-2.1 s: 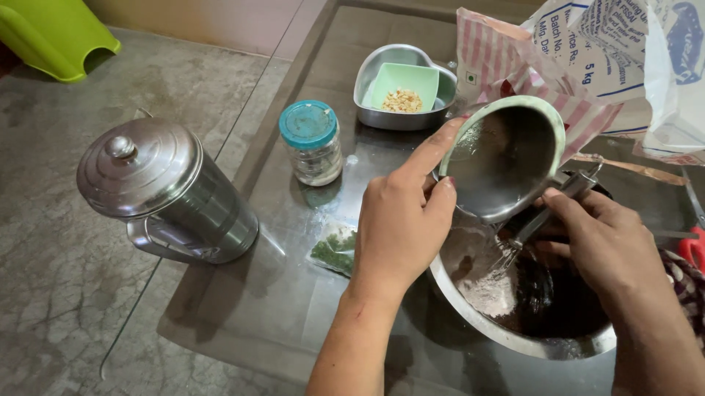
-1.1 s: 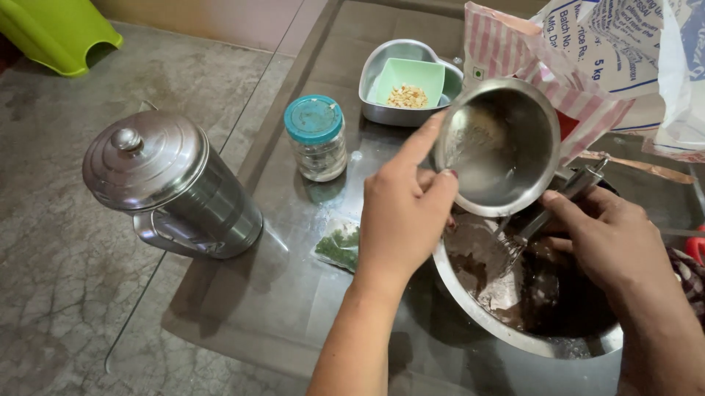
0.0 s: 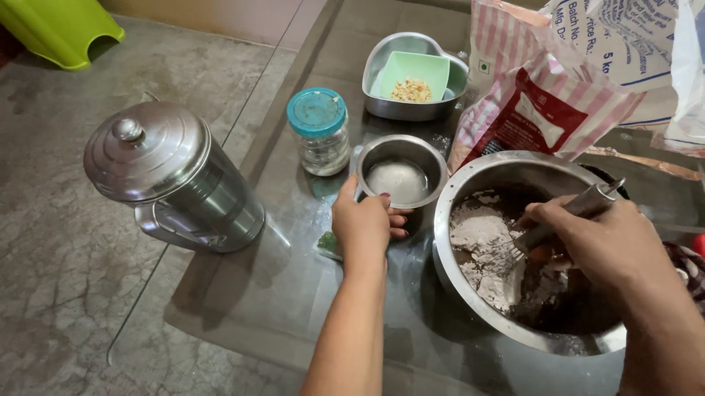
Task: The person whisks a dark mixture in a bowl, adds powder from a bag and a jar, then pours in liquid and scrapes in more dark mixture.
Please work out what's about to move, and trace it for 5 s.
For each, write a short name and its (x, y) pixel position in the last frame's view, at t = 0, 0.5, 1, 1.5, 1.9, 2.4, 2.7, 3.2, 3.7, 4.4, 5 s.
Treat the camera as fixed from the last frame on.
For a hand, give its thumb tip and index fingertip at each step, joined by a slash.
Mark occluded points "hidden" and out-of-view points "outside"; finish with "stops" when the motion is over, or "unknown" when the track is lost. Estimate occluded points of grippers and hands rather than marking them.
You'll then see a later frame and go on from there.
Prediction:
large steel mixing bowl: (540, 254) (540, 254) (540, 254) (548, 236) (554, 238) (552, 239) (547, 236) (544, 236) (549, 237) (540, 234) (543, 235)
steel whisk: (545, 230) (541, 236) (545, 228) (547, 227) (589, 208) (553, 230) (601, 216) (564, 252) (541, 235) (607, 218) (549, 201)
left hand: (383, 200)/(367, 170) (385, 203)/(358, 175) (451, 172)/(428, 162) (470, 186)/(466, 174) (478, 186)/(475, 177) (474, 184)/(476, 174) (471, 186)/(473, 180) stops
right hand: (539, 208)/(534, 216) (531, 212)/(525, 220) (543, 212)/(561, 227) (519, 229)/(510, 244) (578, 204)/(591, 214) (522, 236)/(512, 246) (594, 207)/(604, 216) (545, 244)/(540, 252) (517, 238)/(510, 246) (584, 197)/(590, 210) (535, 196)/(533, 195)

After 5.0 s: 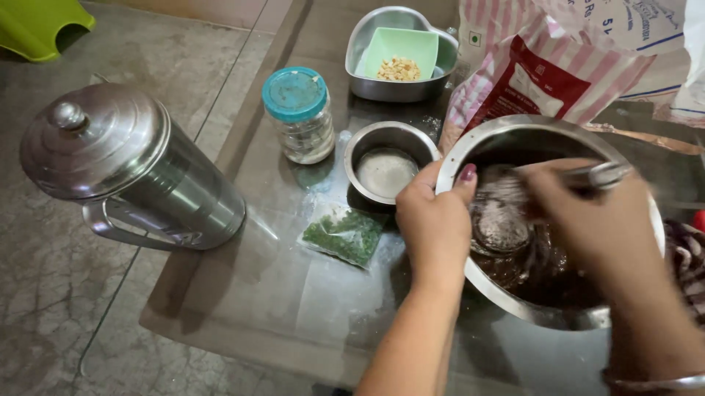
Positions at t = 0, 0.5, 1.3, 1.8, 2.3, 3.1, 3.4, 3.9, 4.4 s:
steel whisk: (551, 184) (566, 175) (559, 232) (555, 233) (536, 219) (613, 178) (546, 222) (540, 222) (540, 212)
left hand: (470, 169)/(465, 159) (465, 171)/(462, 160) (456, 167)/(453, 159) (464, 165)/(460, 157) (469, 168)/(465, 160) (470, 165)/(462, 158) (470, 169)/(461, 164) (461, 170)/(452, 167) (465, 165)/(457, 163)
right hand: (535, 178)/(533, 177) (548, 165)/(550, 164) (538, 232)/(527, 243) (530, 231)/(520, 247) (499, 225)/(489, 238) (593, 174)/(611, 181) (519, 231)/(512, 241) (511, 223)/(504, 241) (508, 209)/(494, 220)

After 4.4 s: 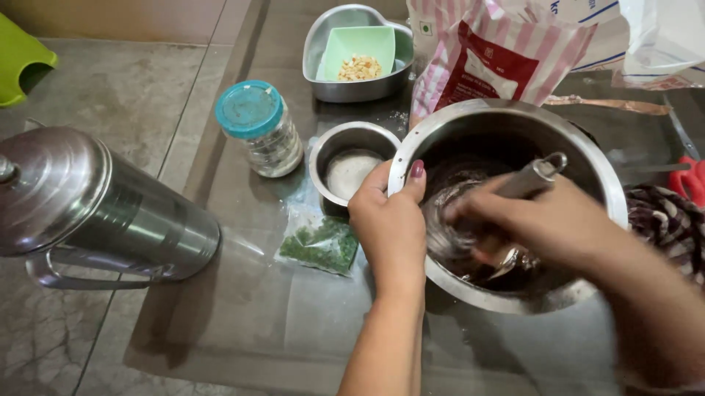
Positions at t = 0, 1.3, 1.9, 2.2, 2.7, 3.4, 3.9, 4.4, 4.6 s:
steel whisk: (501, 198) (566, 165) (579, 162) (505, 190) (507, 166) (501, 172) (572, 161) (525, 212) (573, 173)
left hand: (419, 162)/(413, 161) (429, 164)/(422, 160) (425, 165)/(421, 160) (425, 164)/(423, 161) (429, 163)/(425, 164) stops
right hand: (470, 200)/(460, 212) (544, 164)/(558, 162) (546, 153)/(556, 160) (470, 194)/(457, 202) (481, 159)/(465, 162) (469, 161)/(456, 172) (556, 153)/(560, 151) (500, 207)/(499, 223) (544, 171)/(538, 180)

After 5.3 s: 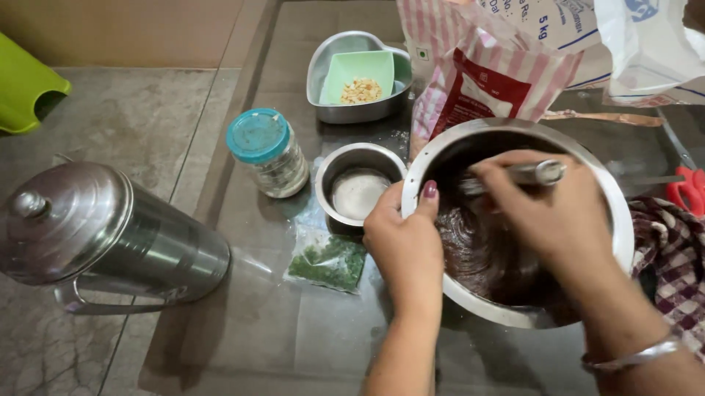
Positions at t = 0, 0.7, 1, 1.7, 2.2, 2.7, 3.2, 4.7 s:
steel whisk: (507, 179) (494, 217) (563, 178) (522, 188) (507, 199) (519, 186) (502, 208) (543, 226)
left hand: (429, 187)/(420, 184) (424, 184)/(418, 182) (425, 183)/(418, 181) (429, 176)/(419, 177) (426, 174)/(418, 180) (427, 174)/(419, 178) (436, 175)/(431, 177) (431, 180)/(423, 186)
right hand: (486, 173)/(484, 176) (475, 209)/(464, 226) (547, 170)/(537, 186) (493, 168)/(504, 184) (480, 198)/(494, 206) (499, 174)/(504, 183) (471, 212)/(460, 215) (513, 227)/(513, 240)

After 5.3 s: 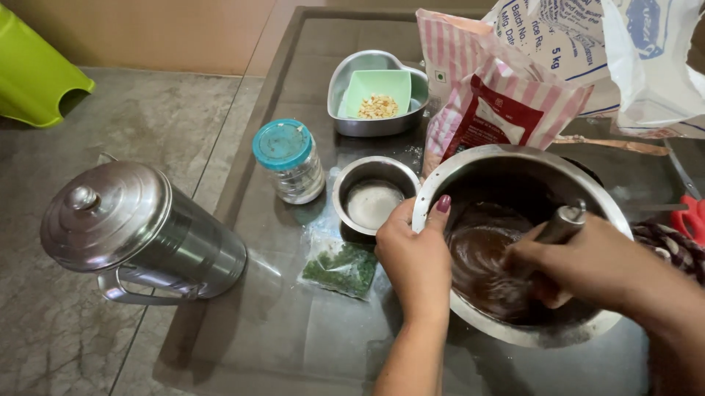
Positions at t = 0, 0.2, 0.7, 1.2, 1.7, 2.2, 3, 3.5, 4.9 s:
large steel mixing bowl: (523, 245) (524, 248) (520, 244) (523, 243) (526, 245) (508, 242) (513, 240) (512, 246) (512, 246)
steel whisk: (536, 247) (560, 214) (539, 253) (499, 223) (511, 215) (584, 198) stops
small bowl of dark paste: (587, 176) (587, 176) (587, 176) (587, 176) (587, 176) (587, 176) (587, 176) (589, 178) outside
steel spoon: (644, 208) (644, 208) (644, 208) (644, 208) (644, 208) (644, 208) (644, 208) (644, 208) outside
left hand: (444, 197)/(434, 201) (450, 199)/(439, 205) (443, 197)/(434, 204) (443, 198)/(432, 205) (445, 197)/(436, 204) (431, 193)/(419, 193) (463, 178)/(445, 154) (468, 179)/(459, 154) (482, 177)/(475, 155)
right hand: (516, 246)/(522, 259) (545, 204)/(549, 210) (524, 247)/(520, 257) (480, 220)/(469, 224) (495, 208)/(492, 213) (555, 177)/(543, 189) (621, 169)/(617, 154) (578, 209)/(613, 177) (616, 186)/outside

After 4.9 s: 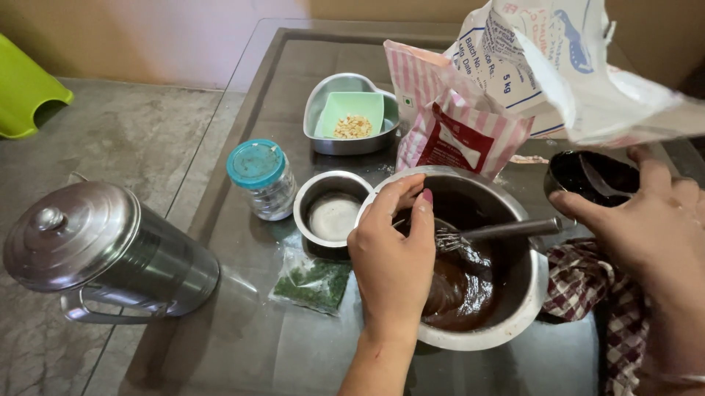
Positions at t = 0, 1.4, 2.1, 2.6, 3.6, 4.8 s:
small bowl of dark paste: (595, 185) (385, 200) (376, 202) (369, 200) (390, 244) (355, 224)
steel spoon: (617, 192) (415, 193) (396, 203) (358, 203) (318, 226) (307, 233)
left hand: (423, 198)/(418, 178) (358, 172)/(394, 161) (382, 185)/(394, 144) (346, 182)/(376, 144) (386, 192)/(433, 183) (360, 182)/(394, 146)
right hand: (554, 203)/(637, 156) (513, 162)/(510, 142) (508, 165)/(492, 201) (480, 168)/(486, 176) (483, 180)/(464, 177) (488, 179)/(476, 175)

